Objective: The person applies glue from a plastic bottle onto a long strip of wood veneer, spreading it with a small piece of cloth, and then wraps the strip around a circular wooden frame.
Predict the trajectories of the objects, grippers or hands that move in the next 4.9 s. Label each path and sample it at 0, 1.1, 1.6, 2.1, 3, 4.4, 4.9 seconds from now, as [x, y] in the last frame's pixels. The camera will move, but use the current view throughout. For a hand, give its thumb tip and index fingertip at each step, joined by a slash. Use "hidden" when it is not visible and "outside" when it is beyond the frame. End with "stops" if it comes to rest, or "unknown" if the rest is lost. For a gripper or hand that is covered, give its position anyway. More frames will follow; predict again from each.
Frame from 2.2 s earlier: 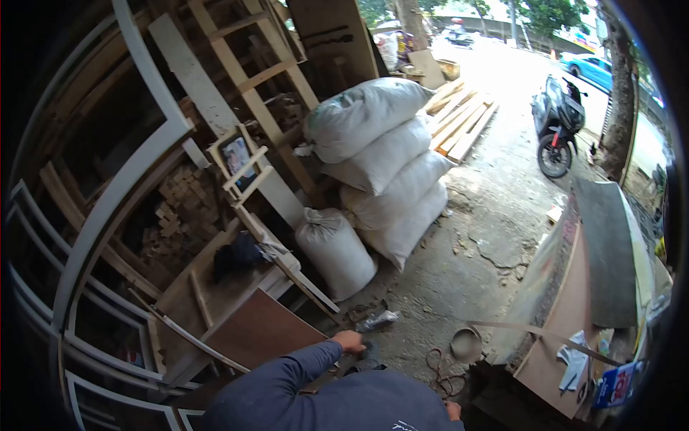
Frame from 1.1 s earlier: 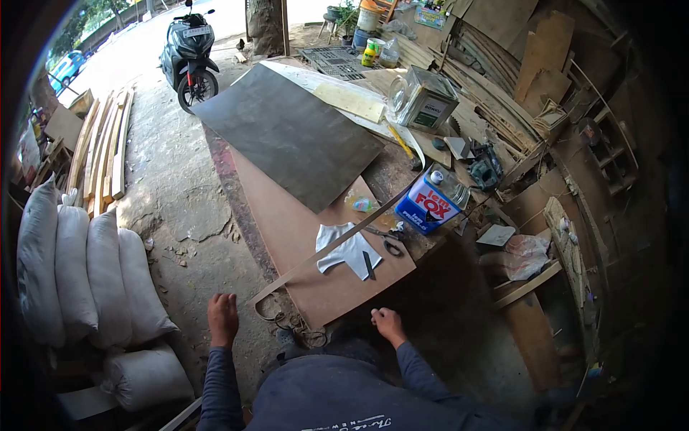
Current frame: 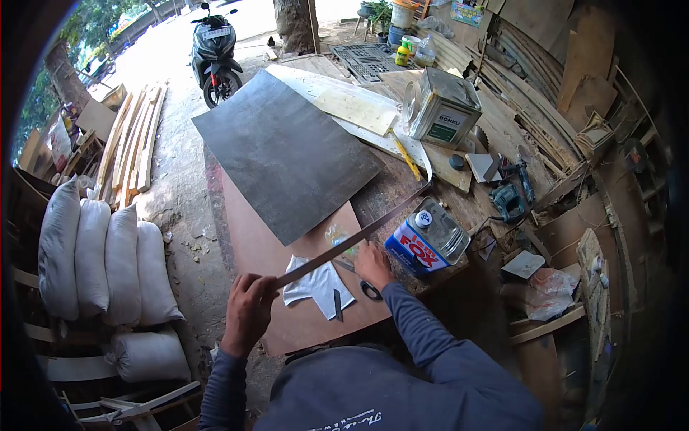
long wood veneer strip: [344, 246] [345, 275] [365, 272] [370, 269] [364, 291] [355, 300] [358, 295]
plastic glue bottle with cloth tip: [342, 240] [395, 264] [403, 202] [391, 183] [362, 211] [337, 223] [339, 217]
left hand: [275, 293]/[273, 281] [301, 316]/[298, 318] [318, 327]/[309, 323] [324, 325]/[326, 327] [326, 325]/[334, 314] stops
right hand: [359, 259]/[365, 248] [391, 275]/[393, 264] [437, 199]/[424, 167] [411, 155]/[397, 171] [365, 193]/[361, 200] [324, 215]/[331, 215] [325, 203]/[334, 208]

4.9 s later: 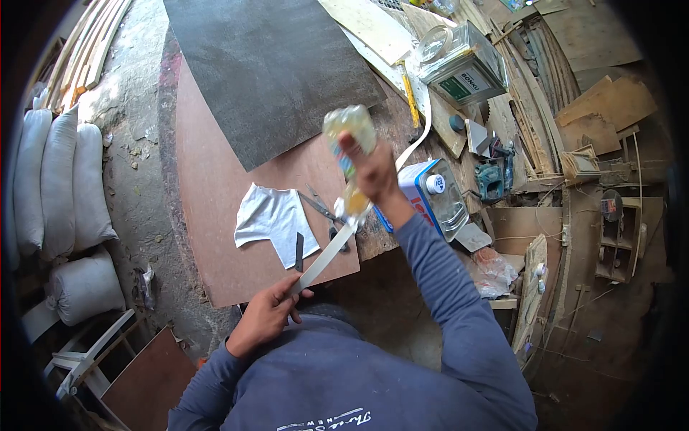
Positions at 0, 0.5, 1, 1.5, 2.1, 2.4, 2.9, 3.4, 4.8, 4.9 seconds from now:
long wood veneer strip: [332, 250] [348, 225] [325, 251] [326, 243] [308, 270] [316, 263] [307, 279] [361, 206] [301, 282] [295, 289]
plastic glue bottle with cloth tip: [351, 159] [396, 109] [345, 175] [367, 159] [328, 199] [347, 182] [309, 204] [304, 244] [347, 214] [328, 225]
left hand: [295, 297]/[303, 278] [291, 298]/[303, 277] [293, 297]/[302, 278] [288, 293]/[297, 274] [292, 296]/[299, 276] [294, 296]/[301, 276] [297, 298]/[305, 282] [296, 296]/[302, 289] [282, 310]/[274, 280] [283, 308]/[274, 280]
right hand: [344, 138]/[339, 142] [389, 78]/[388, 86] [330, 169]/[334, 160] [362, 130]/[357, 139] [323, 190]/[321, 180] [344, 159]/[340, 165] [297, 204]/[301, 183] [287, 271]/[301, 215] [342, 203]/[346, 190] [314, 226]/[323, 208]

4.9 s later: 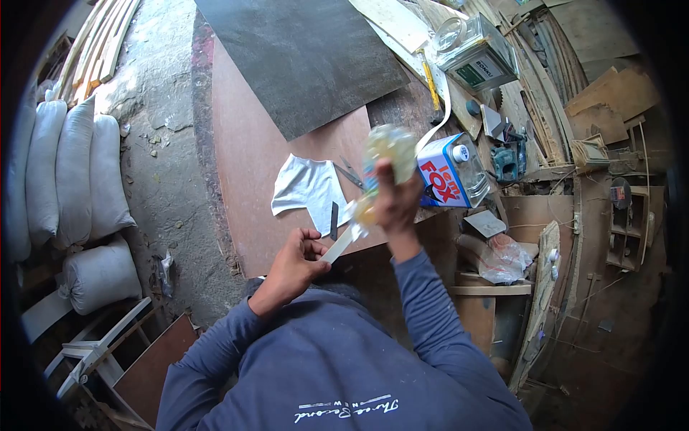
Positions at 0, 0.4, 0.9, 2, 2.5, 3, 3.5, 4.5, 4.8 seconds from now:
long wood veneer strip: [339, 246] [345, 241] [332, 251] [289, 265] [299, 269] [311, 271] [297, 283] [249, 322] [243, 323]
plastic glue bottle with cloth tip: [383, 170] [392, 162] [390, 189] [326, 219] [353, 202] [380, 212] [372, 234] [274, 296] [257, 304]
left hand: [327, 265]/[318, 238] [321, 270]/[313, 245] [307, 286]/[309, 277] [269, 290]/[274, 274] [274, 301]/[268, 295] [283, 314]/[279, 306] [264, 327]/[258, 317] [229, 348]/[231, 343] [223, 349]/[224, 342]
right hand: [376, 165]/[374, 159] [390, 146]/[388, 144] [392, 179]/[381, 177] [322, 222]/[327, 202] [354, 193]/[350, 185] [389, 203]/[367, 198] [386, 228]/[372, 210] [268, 303]/[275, 276] [239, 312]/[259, 276]

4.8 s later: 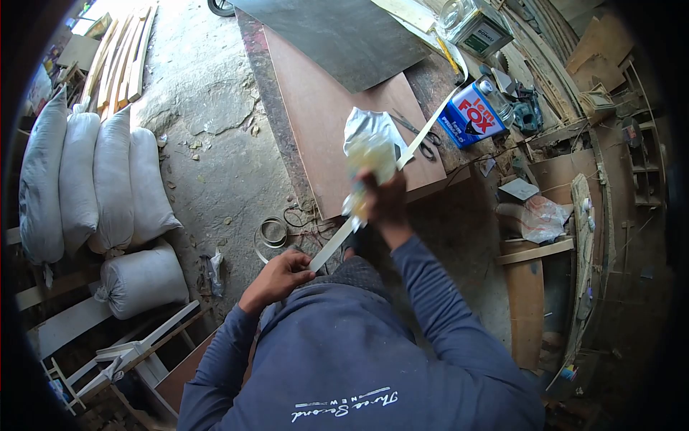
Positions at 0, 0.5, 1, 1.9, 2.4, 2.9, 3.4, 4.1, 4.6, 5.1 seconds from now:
long wood veneer strip: [335, 241] [327, 248] [374, 194] [323, 248] [313, 252] [316, 255] [311, 253] [361, 213] [391, 171] [367, 186]
plastic glue bottle with cloth tip: [368, 176] [339, 185] [304, 210] [373, 175] [360, 189] [355, 176] [337, 192] [472, 207] [397, 233] [450, 194]
left hand: [312, 275]/[311, 270] [311, 276]/[309, 272] [310, 275]/[306, 271] [295, 283]/[298, 273] [292, 285]/[294, 273] [288, 294]/[286, 283] [300, 276]/[300, 265] [309, 273]/[311, 260] [365, 205]/[359, 198] [326, 249]/[337, 248]
right hand: [357, 172]/[364, 160] [321, 193]/[338, 171] [292, 228]/[302, 194] [378, 163]/[370, 162] [361, 188]/[357, 178] [346, 168]/[349, 167] [331, 193]/[338, 174] [536, 195]/[489, 185] [436, 194]/[397, 193] [491, 169]/[460, 164]

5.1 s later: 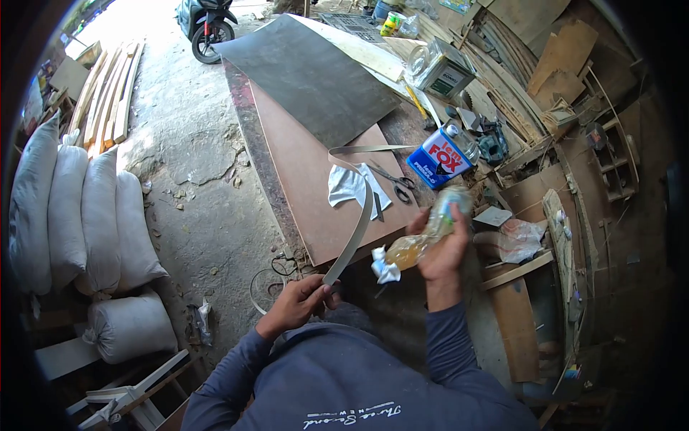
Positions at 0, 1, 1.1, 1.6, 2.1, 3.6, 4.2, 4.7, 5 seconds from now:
long wood veneer strip: [358, 232] [307, 244] [300, 255] [291, 203] [280, 208] [252, 265] [262, 279] [301, 301] [316, 302]
plastic glue bottle with cloth tip: [428, 231] [350, 156] [339, 171] [268, 236] [251, 228] [301, 174] [361, 172] [336, 216] [355, 220]
left hand: [328, 287]/[337, 286] [291, 299]/[296, 286] [288, 295]/[294, 291] [277, 295]/[283, 286] [264, 303]/[268, 295] [240, 307]/[250, 302] [247, 335]/[257, 325] [298, 353]/[304, 345] [322, 363]/[326, 354]
right hand: [460, 205]/[435, 205] [365, 138]/[341, 146] [351, 165]/[327, 168] [269, 269]/[265, 214] [256, 231]/[245, 233] [334, 152]/[296, 167] [398, 147]/[367, 149] [364, 191]/[334, 197] [383, 196]/[350, 207]

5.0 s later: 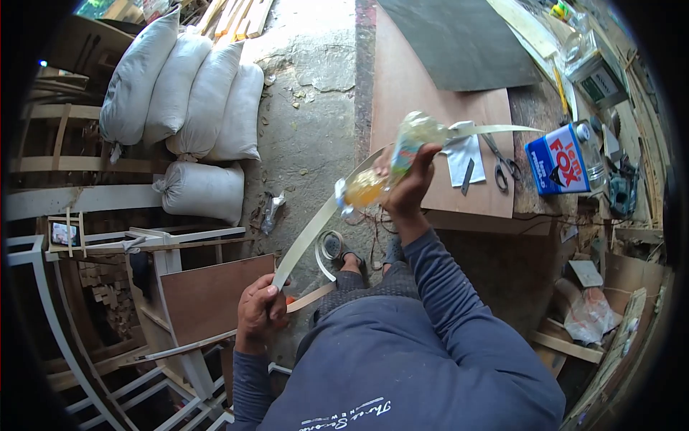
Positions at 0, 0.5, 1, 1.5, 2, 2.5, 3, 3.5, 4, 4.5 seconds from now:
long wood veneer strip: [312, 228] [321, 235] [316, 256] [311, 262] [302, 231] [283, 243] [299, 236] [295, 238] [303, 225] [303, 236]
plastic glue bottle with cloth tip: [396, 162] [392, 145] [356, 177] [319, 216] [339, 133] [294, 193] [310, 169] [304, 212] [324, 150] [293, 187]
left hand: [272, 286]/[288, 283] [281, 293]/[295, 288] [310, 288]/[310, 281] [310, 277]/[314, 265] [288, 271]/[301, 266] [280, 263]/[290, 250] [292, 262]/[298, 254] [289, 258]/[299, 248] [296, 255]/[307, 246] [298, 252]/[306, 246]
right hand: [440, 148]/[401, 146] [419, 121]/[389, 125] [389, 169]/[352, 154] [323, 243]/[331, 177] [338, 117]/[354, 113] [301, 196]/[307, 161] [309, 178]/[326, 136] [327, 238]/[311, 180] [318, 152]/[340, 136] [283, 208]/[311, 163]

